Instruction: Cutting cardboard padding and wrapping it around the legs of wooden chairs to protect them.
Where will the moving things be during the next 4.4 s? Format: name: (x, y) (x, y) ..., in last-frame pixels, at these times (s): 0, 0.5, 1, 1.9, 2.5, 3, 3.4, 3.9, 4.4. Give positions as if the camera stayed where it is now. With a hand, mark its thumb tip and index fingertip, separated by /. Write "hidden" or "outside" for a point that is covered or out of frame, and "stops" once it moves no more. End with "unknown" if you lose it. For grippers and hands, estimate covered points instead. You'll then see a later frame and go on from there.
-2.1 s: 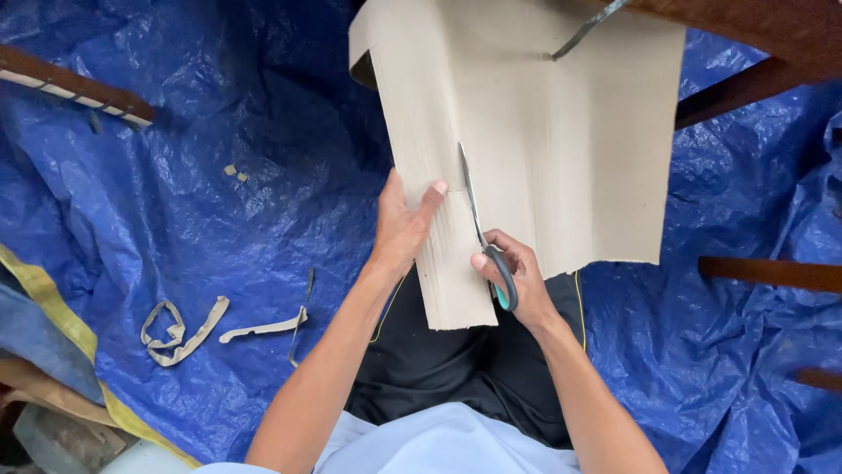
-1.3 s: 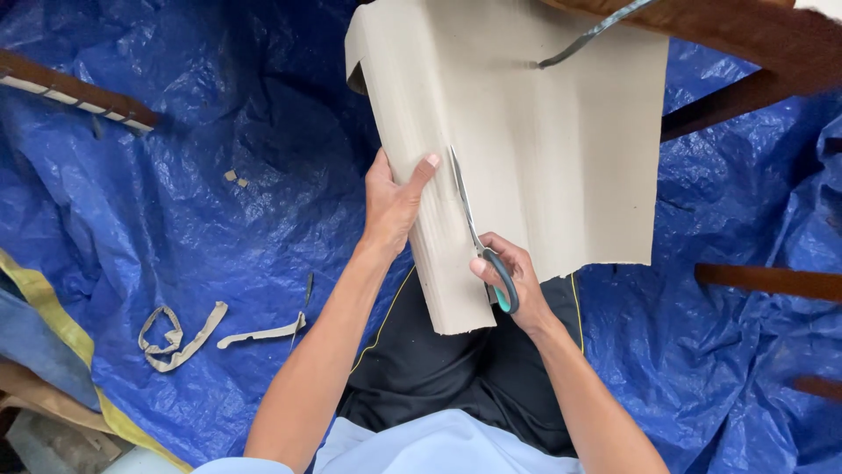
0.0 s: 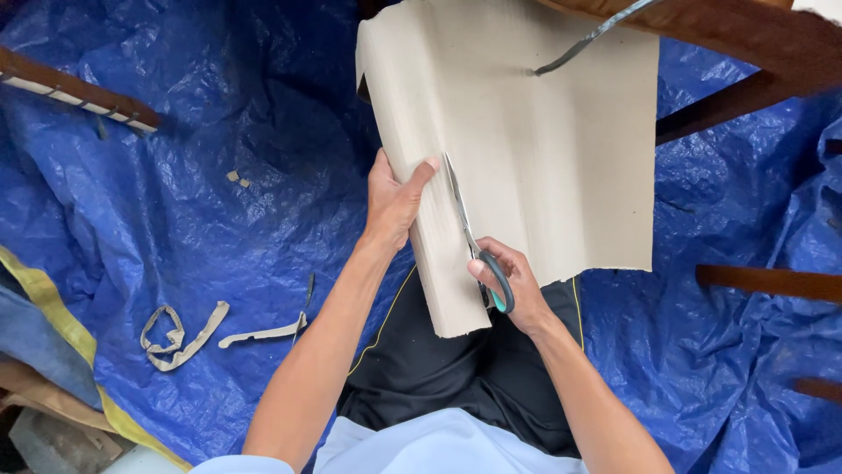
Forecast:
scissors with black and teal handles: (472, 245) (472, 241) (471, 236) (468, 224) (464, 229) (462, 226) (460, 216) (459, 208) (459, 204)
left hand: (435, 162)/(418, 142) (436, 164)/(418, 146) (435, 165)/(417, 145) (438, 170)/(419, 147) (420, 141)/(403, 125) (419, 144)/(402, 130) (419, 147)/(404, 132) (419, 150)/(404, 134) (412, 127)/(395, 112)
right hand: (467, 263)/(464, 259) (467, 260)/(466, 258) (464, 254)/(465, 251) (464, 242)/(463, 242) (457, 248)/(457, 244) (454, 244)/(454, 239) (454, 236)/(453, 231) (452, 224)/(452, 220) (455, 222)/(457, 219)

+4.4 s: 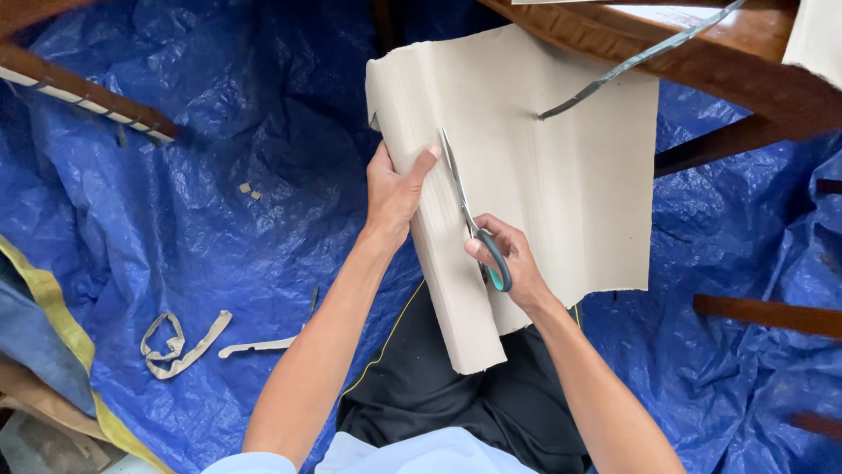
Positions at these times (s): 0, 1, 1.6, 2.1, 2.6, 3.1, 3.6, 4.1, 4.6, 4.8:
scissors with black and teal handles: (471, 225) (471, 213) (474, 217) (474, 210) (472, 199) (471, 194) (471, 186) (470, 177) (466, 176) (466, 187)
left hand: (437, 147)/(420, 132) (442, 151)/(429, 132) (434, 128)/(421, 112) (440, 130)/(427, 116) (439, 132)/(430, 118) (440, 134)/(431, 122) (442, 136)/(434, 126) (442, 135)/(434, 124) (438, 140)/(431, 128) (436, 151)/(426, 136)
right hand: (465, 242)/(466, 240) (462, 228)/(462, 225) (464, 232)/(464, 228) (463, 224)/(464, 223) (460, 213)/(459, 211) (457, 207)/(459, 205) (460, 200)/(458, 198) (458, 191)/(459, 190) (455, 192)/(455, 190) (464, 206)/(467, 207)

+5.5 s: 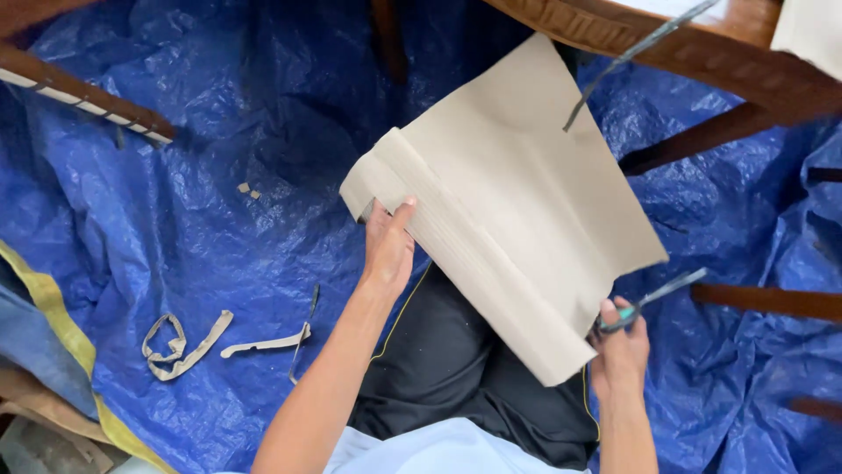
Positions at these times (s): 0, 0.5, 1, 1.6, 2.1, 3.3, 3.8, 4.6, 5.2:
scissors with black and teal handles: (642, 303) (711, 339) (634, 309) (622, 315) (507, 391) (508, 343) (501, 343) (495, 358) (496, 356)
large cardboard sheet: (520, 191) (537, 172) (565, 192) (601, 188) (592, 208) (582, 212) (580, 214) (579, 219) (569, 221)
folded cardboard strip: hidden hidden hidden hidden (606, 297) (607, 308) (605, 310) stops
left hand: (412, 201)/(406, 177) (463, 258)/(472, 259) (526, 308)/(538, 303) (541, 201)/(528, 193) (518, 261)/(520, 241) (506, 280)/(508, 265) (505, 284)/(505, 268) (514, 273)/(507, 260) (504, 278)/(500, 265)
right hand: (608, 306)/(622, 303) (687, 328)/(693, 331) (604, 294)/(616, 296) (595, 316)/(602, 312) (498, 407)/(485, 395) (498, 354)/(481, 351) (489, 355)/(480, 353) (482, 360)/(474, 355) (482, 359)/(476, 351)

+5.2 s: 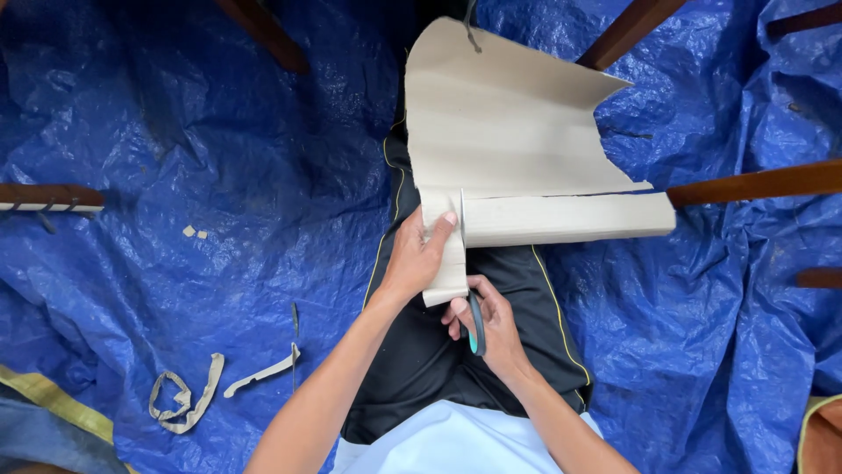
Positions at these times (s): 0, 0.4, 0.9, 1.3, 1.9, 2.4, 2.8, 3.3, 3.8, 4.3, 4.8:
scissors with black and teal handles: (470, 292) (467, 293) (469, 292) (470, 292) (472, 290) (469, 278) (471, 276) (470, 272) (470, 272) (471, 273) (489, 334)
large cardboard sheet: (504, 126) (501, 126) (500, 124) (501, 123) (503, 123) (502, 128) (502, 127) (504, 128) (506, 132) (507, 134) (485, 112)
folded cardboard strip: (568, 219) (564, 218) (563, 217) (562, 216) (565, 215) (570, 217) (573, 218) (578, 221) (578, 220) (577, 220) (530, 212)
left hand: (451, 213)/(449, 199) (449, 215)/(449, 203) (450, 215)/(451, 204) (450, 214)/(450, 203) (451, 197)/(446, 185) (450, 204)/(444, 187) (451, 204)/(446, 189) (452, 207)/(449, 191) (453, 207)/(451, 194) (453, 208)/(451, 194) (412, 178)/(414, 165)
right hand: (453, 300)/(450, 293) (450, 301)/(448, 293) (452, 301)/(451, 293) (451, 302)/(450, 293) (453, 301)/(451, 294) (459, 292)/(452, 289) (454, 286)/(452, 283) (455, 283)/(453, 278) (455, 282)/(455, 274) (454, 282)/(453, 275) (489, 379)/(486, 352)

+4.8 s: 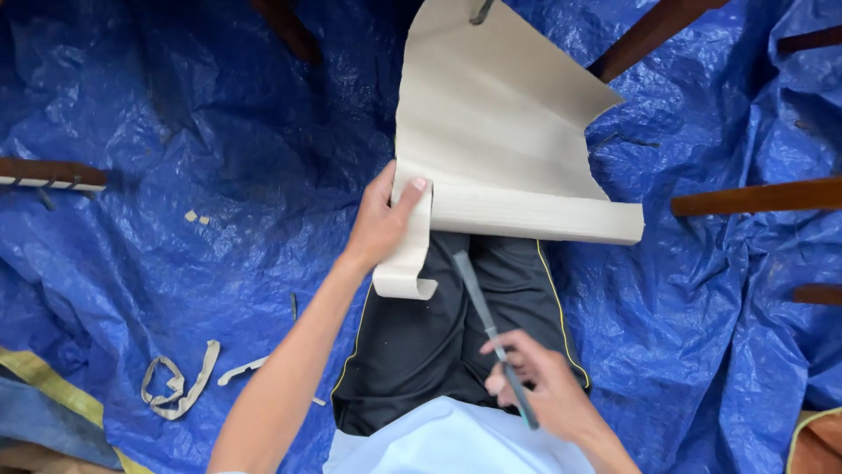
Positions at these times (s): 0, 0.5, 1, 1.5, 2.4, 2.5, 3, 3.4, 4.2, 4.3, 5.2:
scissors with black and teal handles: (492, 336) (563, 193) (549, 148) (523, 172) (490, 217) (489, 213) (486, 211) (496, 200) (545, 218) (548, 224) (415, 247)
large cardboard sheet: (493, 116) (469, 115) (478, 71) (479, 80) (479, 80) (479, 80) (489, 64) (489, 52) (431, 56) (397, 76) (299, 248)
folded cardboard strip: (537, 216) (507, 194) (491, 173) (484, 179) (471, 181) (469, 177) (460, 169) (464, 162) (518, 182) (528, 189) (390, 206)
left hand: (421, 180)/(422, 167) (388, 206)/(399, 165) (423, 210)/(414, 188) (451, 192)/(434, 184) (418, 181)/(411, 170) (411, 164)/(396, 159) (436, 110)/(417, 129) (435, 105)/(424, 112) (390, 124)/(379, 111) (364, 158)/(356, 132) (255, 334)/(249, 323)
right hand: (491, 380)/(489, 354) (534, 220)/(572, 189) (543, 178)/(570, 150) (510, 200)/(532, 175) (503, 241)/(506, 203) (507, 243)/(504, 202) (508, 249)/(498, 197) (515, 240)/(507, 195) (545, 241)/(557, 212) (547, 243)/(563, 214) (426, 260)/(439, 224)

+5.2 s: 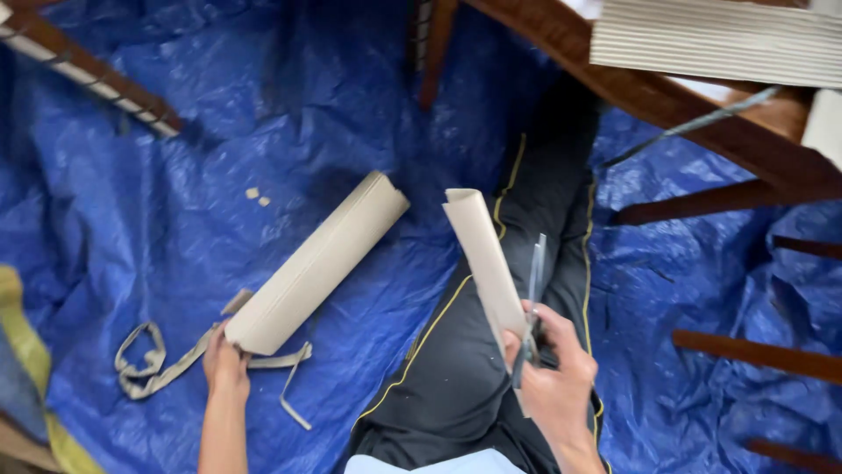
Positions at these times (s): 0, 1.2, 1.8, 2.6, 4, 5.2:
scissors with black and teal handles: (530, 320) (654, 297) (627, 309) (748, 297) stops
large cardboard sheet: (318, 263) (384, 252) stops
folded cardboard strip: (488, 270) outside (651, 1) (801, 43) (681, 218) (647, 239)
ribbed cardboard strip: (717, 42) (717, 42) (709, 59) (809, 123) (742, 205) (685, 236)
smooth folded cardboard strips: (826, 129) (826, 129) (826, 129) (826, 129) outside (584, 181)
left hand: (232, 334)/(228, 320) (770, 10)/outside (673, 33)/outside (835, 80)/(812, 51) (836, 18)/outside (538, 230)/(546, 224)
right hand: (505, 331)/(531, 304) (618, 310)/(634, 295) (604, 322)/(623, 325) (737, 164)/(739, 146) (661, 251)/(651, 231) (617, 265)/(606, 245)

